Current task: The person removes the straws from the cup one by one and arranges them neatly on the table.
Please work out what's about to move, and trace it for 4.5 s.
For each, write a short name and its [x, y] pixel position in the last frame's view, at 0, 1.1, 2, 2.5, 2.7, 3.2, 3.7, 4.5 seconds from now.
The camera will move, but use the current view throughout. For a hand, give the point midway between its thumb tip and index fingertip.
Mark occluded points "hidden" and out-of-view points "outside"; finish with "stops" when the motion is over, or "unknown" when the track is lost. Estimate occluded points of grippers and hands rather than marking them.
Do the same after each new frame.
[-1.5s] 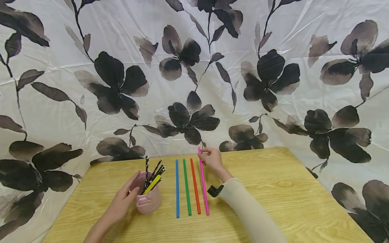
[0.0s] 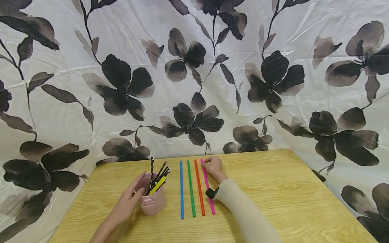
yellow straw: [156, 187] [156, 187] [156, 187] [156, 187] [156, 187] [156, 187] [156, 187] [205, 166]
right hand: [197, 163] [197, 163] [188, 155] [169, 167] [162, 174] [154, 184] [158, 180] [197, 141]

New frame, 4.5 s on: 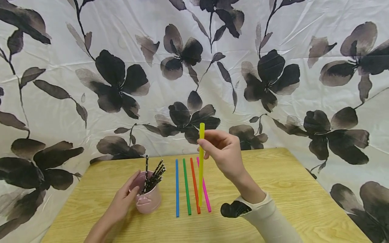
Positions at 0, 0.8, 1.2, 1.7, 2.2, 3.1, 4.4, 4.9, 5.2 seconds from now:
yellow straw: [201, 165] [208, 169] [211, 175] [211, 179] [213, 182] [211, 183] stops
right hand: [193, 140] [197, 137] [197, 145] [199, 153] [200, 159] stops

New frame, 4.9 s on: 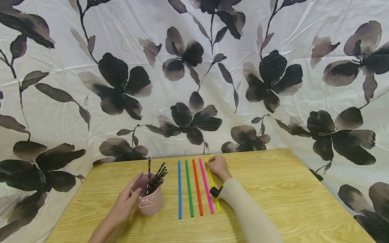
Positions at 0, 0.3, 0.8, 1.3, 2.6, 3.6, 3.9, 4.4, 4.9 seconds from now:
black straw with bold white pattern: hidden hidden hidden hidden [161, 177] [215, 160] [218, 163] [220, 169] [219, 174]
right hand: [201, 162] [201, 161] [188, 156] [167, 166] [165, 164] [205, 131] [205, 138] [208, 147] [207, 153]

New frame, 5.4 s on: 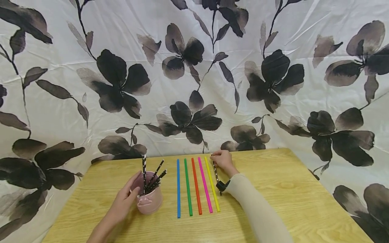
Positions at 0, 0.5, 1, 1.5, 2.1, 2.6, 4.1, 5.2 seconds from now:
black straw with white specks: [156, 173] [156, 173] [156, 173] [156, 173] [156, 173] [156, 173] [153, 175] [210, 156]
right hand: [206, 156] [205, 157] [204, 156] [204, 156] [204, 156] [196, 151] [153, 167] [202, 131]

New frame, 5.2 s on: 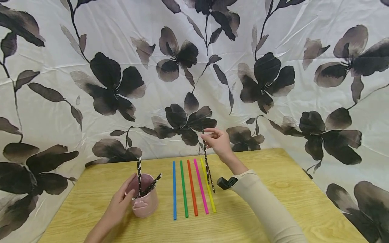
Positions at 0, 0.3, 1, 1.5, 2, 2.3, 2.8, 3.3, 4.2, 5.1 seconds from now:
black straw with white specks: [206, 157] [212, 160] [214, 170] [213, 171] [213, 172] stops
right hand: [197, 133] [201, 140] [204, 151] [203, 155] [203, 158] [203, 159] [203, 159] [204, 160] [203, 159] [192, 154]

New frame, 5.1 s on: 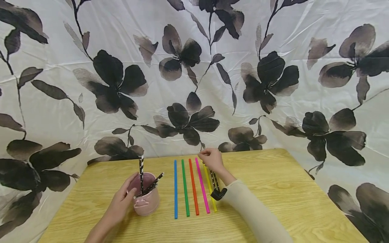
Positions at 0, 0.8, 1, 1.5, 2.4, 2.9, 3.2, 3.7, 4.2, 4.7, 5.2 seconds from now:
black straw with fine dots: hidden hidden [151, 187] [151, 187] [202, 159] [223, 162] [229, 165] [226, 170] [224, 172] stops
left hand: [132, 178] [132, 179] [132, 179] [132, 179] [135, 180] [135, 177] [140, 177] [135, 178] [134, 181] [137, 187] [140, 185]
right hand: [193, 154] [156, 173] [155, 177] [152, 181] [202, 140] [221, 141] [221, 145] [215, 151] [213, 155] [211, 157] [210, 157]

